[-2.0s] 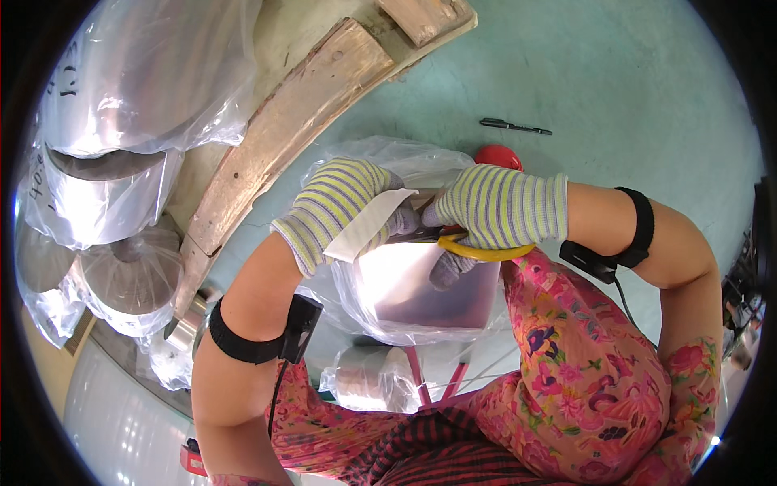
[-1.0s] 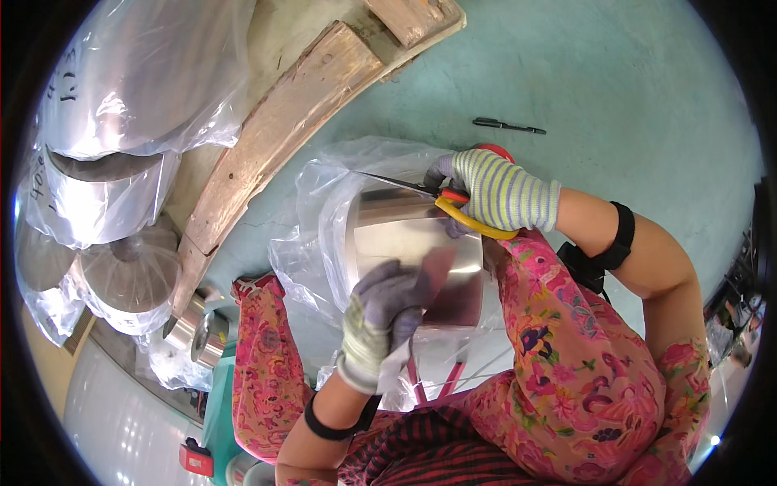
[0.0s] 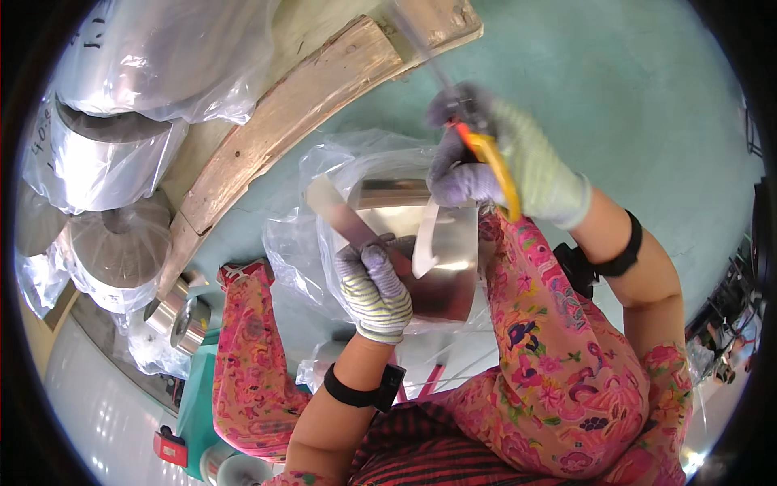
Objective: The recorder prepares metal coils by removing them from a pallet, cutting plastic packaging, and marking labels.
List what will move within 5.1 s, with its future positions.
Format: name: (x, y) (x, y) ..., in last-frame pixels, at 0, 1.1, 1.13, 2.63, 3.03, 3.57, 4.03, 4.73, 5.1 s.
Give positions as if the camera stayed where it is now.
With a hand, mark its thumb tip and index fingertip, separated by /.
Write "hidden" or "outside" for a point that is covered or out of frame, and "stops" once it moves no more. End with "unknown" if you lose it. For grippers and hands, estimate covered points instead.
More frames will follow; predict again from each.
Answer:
scissors with red and yellow handles: (467, 134) (437, 143) (448, 133) (592, 214) stops
black marker pen: (511, 133) (511, 133) (511, 133) (544, 116) (574, 131) (483, 134) outside outside (639, 453)
thin metal strip: (358, 231) (382, 240) (379, 244) (388, 220) (394, 195) (411, 231) (415, 416) (572, 408) (613, 368)
clear plastic bag: (334, 225) (334, 225) (334, 225) (334, 225) (334, 225) (334, 225) (334, 225) (354, 241) (349, 259)
piece of white tape: (425, 237) (416, 211) stops
left hand: (373, 250)/(368, 241) (399, 279)/(387, 257) (399, 279)/(390, 257) (397, 251)/(394, 239) (394, 220)/(391, 223) (398, 244)/(399, 235) (343, 367)/(331, 325) (417, 279)/(409, 268) (493, 292)/(486, 275)
right hand: (457, 121)/(444, 104) (419, 147)/(429, 129) (440, 146)/(451, 124) (523, 132)/(520, 135) (530, 133)/(512, 119) (434, 197)/(433, 137) outside (605, 472)/(642, 474) (637, 424)/(650, 430)

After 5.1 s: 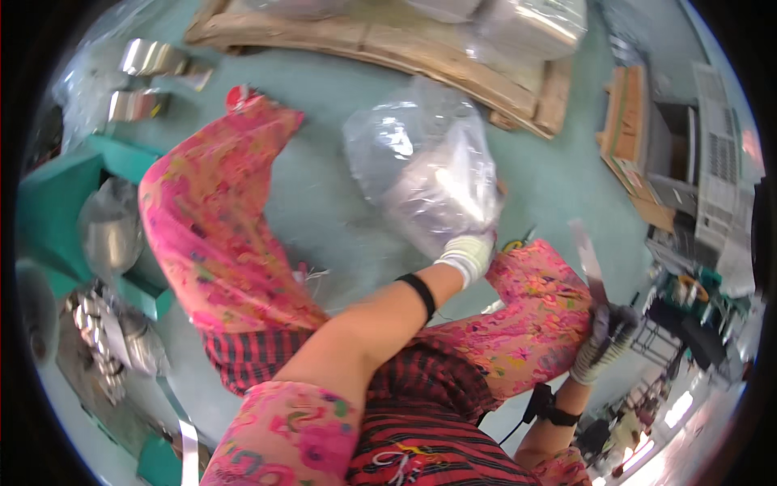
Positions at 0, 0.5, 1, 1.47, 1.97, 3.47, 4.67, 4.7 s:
black marker pen: (617, 326) (570, 347) (596, 354) (605, 359) (603, 363) (598, 358) (602, 359) (604, 358)
thin metal strip: (590, 267) (549, 275) (574, 292) (574, 327) (582, 316) (576, 305) (567, 300) (568, 294)
shiny metal coil: (443, 194) (443, 194) (443, 194) (443, 194) (453, 193) (425, 214) (369, 260) (390, 259)
clear plastic bag: (419, 164) (445, 167) (445, 167) (436, 169) (452, 182) (420, 219) (368, 259) (388, 259)
left hand: (491, 248)/(485, 240) (563, 279)/(557, 288) (534, 254)/(518, 230) (483, 138)/(477, 133) (471, 214)/(471, 222) (452, 196)/(444, 189) (389, 300)/(372, 291) (416, 290)/(401, 279)
right hand: (606, 311)/(617, 307) (566, 327)/(572, 330) (589, 328)/(601, 333) (602, 339)/(606, 353) (602, 339)/(608, 352) (595, 337)/(608, 346) stops

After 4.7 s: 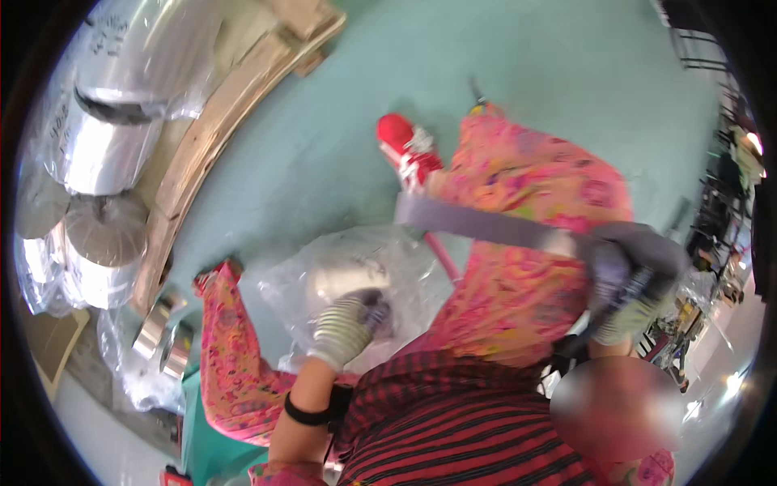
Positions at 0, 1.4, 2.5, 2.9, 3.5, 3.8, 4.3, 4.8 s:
black marker pen: (634, 287) (549, 334) (549, 333) (552, 335) (552, 332) (550, 327) (561, 326) (557, 327)
thin metal strip: (492, 226) (490, 338) (444, 329) (441, 326) (446, 327) (446, 327) (462, 326) (464, 329)
shiny metal coil: (352, 292) hidden (332, 357) stops
clear plastic bag: (352, 292) hidden (314, 344) stops
left hand: (383, 305)/(374, 298) (485, 346)/(499, 336) (468, 343)/(491, 329) (474, 338)/(488, 327) (475, 338)/(490, 328) (476, 336)/(492, 326) (489, 336)/(493, 324) (499, 342)/(503, 323)
right hand: (599, 253)/(636, 240) (519, 338)/(509, 329) (516, 314)/(520, 309) (522, 316)/(526, 310) (524, 310)/(527, 304) (521, 305)/(526, 299) (536, 313)/(535, 311) (522, 323)/(524, 325)

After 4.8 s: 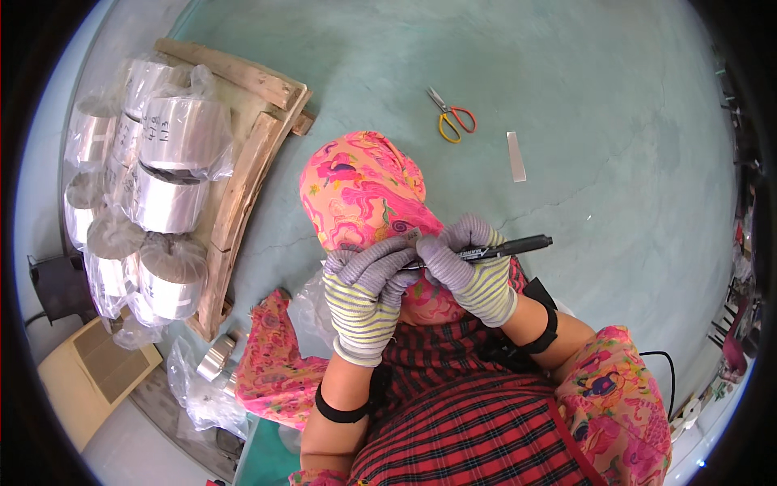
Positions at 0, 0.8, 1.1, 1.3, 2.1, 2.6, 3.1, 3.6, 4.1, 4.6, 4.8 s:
black marker pen: (483, 253) (467, 226) (546, 197) (570, 177) (502, 118) (398, 3) (188, 154) (235, 124) (240, 104) (247, 39) outside
thin metal strip: (368, 255) (391, 251) (456, 193) (530, 131) hidden hidden hidden hidden hidden hidden hidden
shiny metal coil: (318, 310) (318, 310) (318, 310) (318, 310) (350, 296) (338, 313) (334, 320) (348, 301) (347, 295) (378, 293) (375, 303)
clear plastic bag: (313, 306) (313, 306) (313, 306) (313, 306) (336, 302) (324, 318) (318, 324) (330, 308) (333, 299) (365, 292) (360, 297)
left hand: (417, 273)/(411, 252) (396, 268)/(367, 237) (396, 276)/(369, 259) (352, 267)/(324, 255) (330, 268)/(320, 258) (317, 272)/(312, 263) (311, 277)/(310, 269) (333, 267)/(333, 260) (324, 250)/(321, 243) (364, 266)/(355, 260) (384, 277)/(367, 261)
right hand: (423, 246)/(443, 255) (428, 244)/(427, 260) (516, 194)/(507, 191) (559, 158)/(551, 160) (484, 109)/(484, 126) outside/(383, 18) (173, 174)/(206, 166) (214, 130)/(245, 138) (218, 123)/(226, 121) (210, 67)/(227, 78) outside

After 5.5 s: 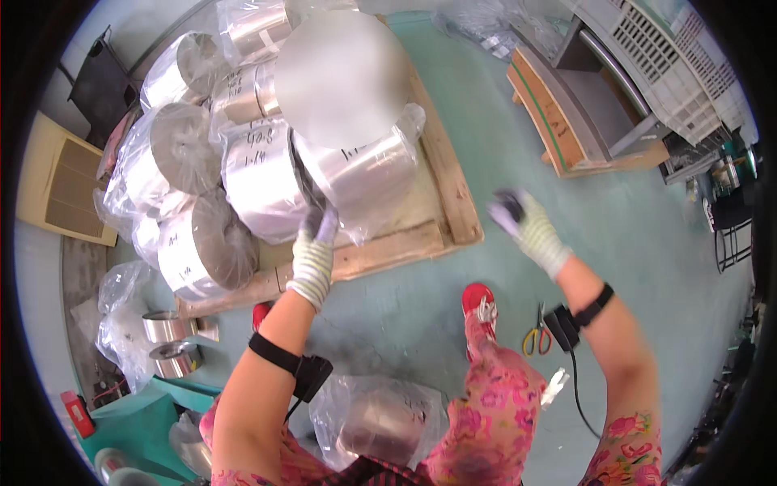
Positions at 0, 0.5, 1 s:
black marker pen: (512, 207) (473, 179) (438, 158)
wrapped metal coil marked 41.8 / 1.13: (358, 158) (358, 162) (377, 178)
left hand: (332, 215)/(324, 205) (301, 145)/(304, 146) (330, 217)/(327, 210)
right hand: (491, 210)/(498, 195) (377, 101)/(367, 114) (404, 174)/(391, 166)

